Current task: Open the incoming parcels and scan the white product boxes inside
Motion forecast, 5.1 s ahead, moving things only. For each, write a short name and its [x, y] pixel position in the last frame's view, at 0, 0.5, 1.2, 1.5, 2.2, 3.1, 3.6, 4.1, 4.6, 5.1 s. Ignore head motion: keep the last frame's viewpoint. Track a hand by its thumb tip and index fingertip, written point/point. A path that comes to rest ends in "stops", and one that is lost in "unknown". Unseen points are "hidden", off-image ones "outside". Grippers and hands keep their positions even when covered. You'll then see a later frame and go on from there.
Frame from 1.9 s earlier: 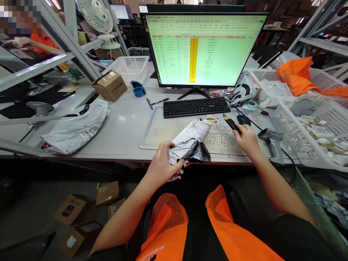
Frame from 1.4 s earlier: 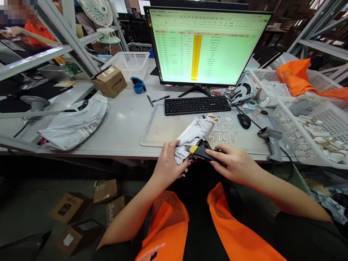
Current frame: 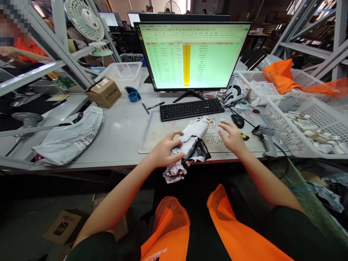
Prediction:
small crumpled white mailer bag: [189, 147] [189, 146] [190, 147] [192, 148] [183, 161] [180, 151] [189, 182] [193, 156] [199, 161] [203, 175]
white product box: hidden hidden hidden hidden hidden [180, 144] [189, 185] [188, 161] [195, 154] [197, 180]
left hand: [184, 152]/[180, 148] [188, 151]/[189, 136] [186, 153]/[186, 142] [189, 156]/[191, 144] [174, 169]/[161, 169] [174, 135]/[171, 137] [163, 180]/[160, 187] [178, 150]/[171, 141] [187, 137]/[185, 141] [180, 163]/[169, 171]
right hand: [219, 130]/[216, 126] [192, 143]/[189, 145] [191, 142]/[189, 146] [193, 142]/[191, 145] [205, 160]/[209, 160] [188, 135]/[191, 140] [204, 166]/[214, 169] [199, 149]/[211, 154] [208, 142]/[207, 138] [231, 163]/[238, 167]

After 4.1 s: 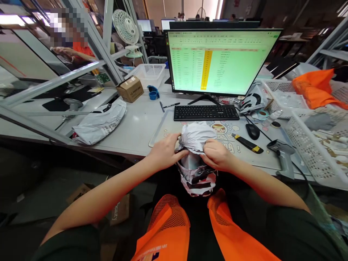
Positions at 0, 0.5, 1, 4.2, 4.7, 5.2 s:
small crumpled white mailer bag: [197, 158] [202, 164] [203, 178] outside hidden hidden
white product box: [191, 162] [200, 157] [197, 182] [205, 137] [197, 140] [196, 140]
gray barcode scanner: [283, 154] [283, 154] [283, 154] [283, 154] [283, 152] [295, 181]
left hand: [184, 150]/[179, 141] [195, 139]/[192, 142] [182, 162]/[171, 167] [198, 138]/[189, 130] [189, 152]/[177, 148] [194, 160]/[179, 142]
right hand: [203, 152]/[214, 159] [215, 147]/[215, 143] [234, 173]/[241, 179] outside [278, 159]/[293, 160] [280, 177]/[279, 176]

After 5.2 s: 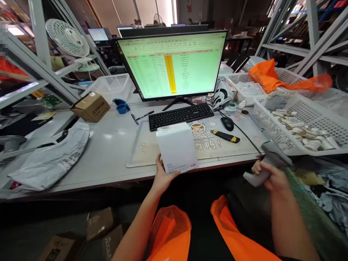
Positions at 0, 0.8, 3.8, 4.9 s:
white product box: [177, 148] [122, 150] hidden hidden
gray barcode scanner: [269, 163] [252, 139] [250, 138] [253, 141]
large white printed mailer bag: [52, 159] [52, 159] [131, 164] [127, 160]
left hand: [179, 169]/[160, 154] [138, 164]/[109, 165] [118, 165]/[124, 160] [102, 162]/[102, 164]
right hand: [257, 163]/[256, 161] [250, 135]/[255, 136] [245, 145]/[256, 142] [249, 140]/[253, 141]

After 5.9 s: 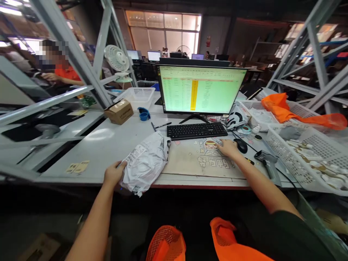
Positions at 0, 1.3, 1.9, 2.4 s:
black and yellow utility knife: [247, 160] [209, 189] [242, 150] [245, 164]
large white printed mailer bag: [146, 162] [182, 163] [171, 168] [175, 173]
left hand: [127, 161]/[125, 163] [177, 177]/[173, 181] [176, 179]/[171, 185] [191, 166]/[184, 172]
right hand: [217, 145]/[221, 141] [211, 193]/[205, 182] [240, 152]/[239, 147] [194, 180]/[189, 171]

